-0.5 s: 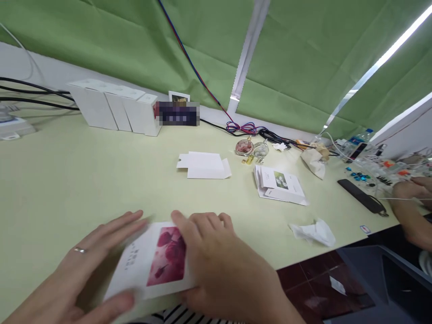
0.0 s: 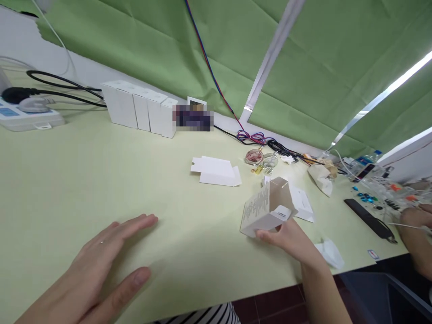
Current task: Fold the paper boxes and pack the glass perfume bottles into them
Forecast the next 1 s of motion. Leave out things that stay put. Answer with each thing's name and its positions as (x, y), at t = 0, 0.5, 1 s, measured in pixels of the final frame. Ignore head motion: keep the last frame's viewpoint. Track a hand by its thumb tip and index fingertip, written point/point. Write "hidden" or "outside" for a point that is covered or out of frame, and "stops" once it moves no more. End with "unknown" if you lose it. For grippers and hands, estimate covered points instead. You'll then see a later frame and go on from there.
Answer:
plain white folding paper box: (216, 171) (215, 171) (169, 244)
right hand: (257, 230)/(257, 211) (194, 183)/(202, 164) (171, 285)/(176, 212)

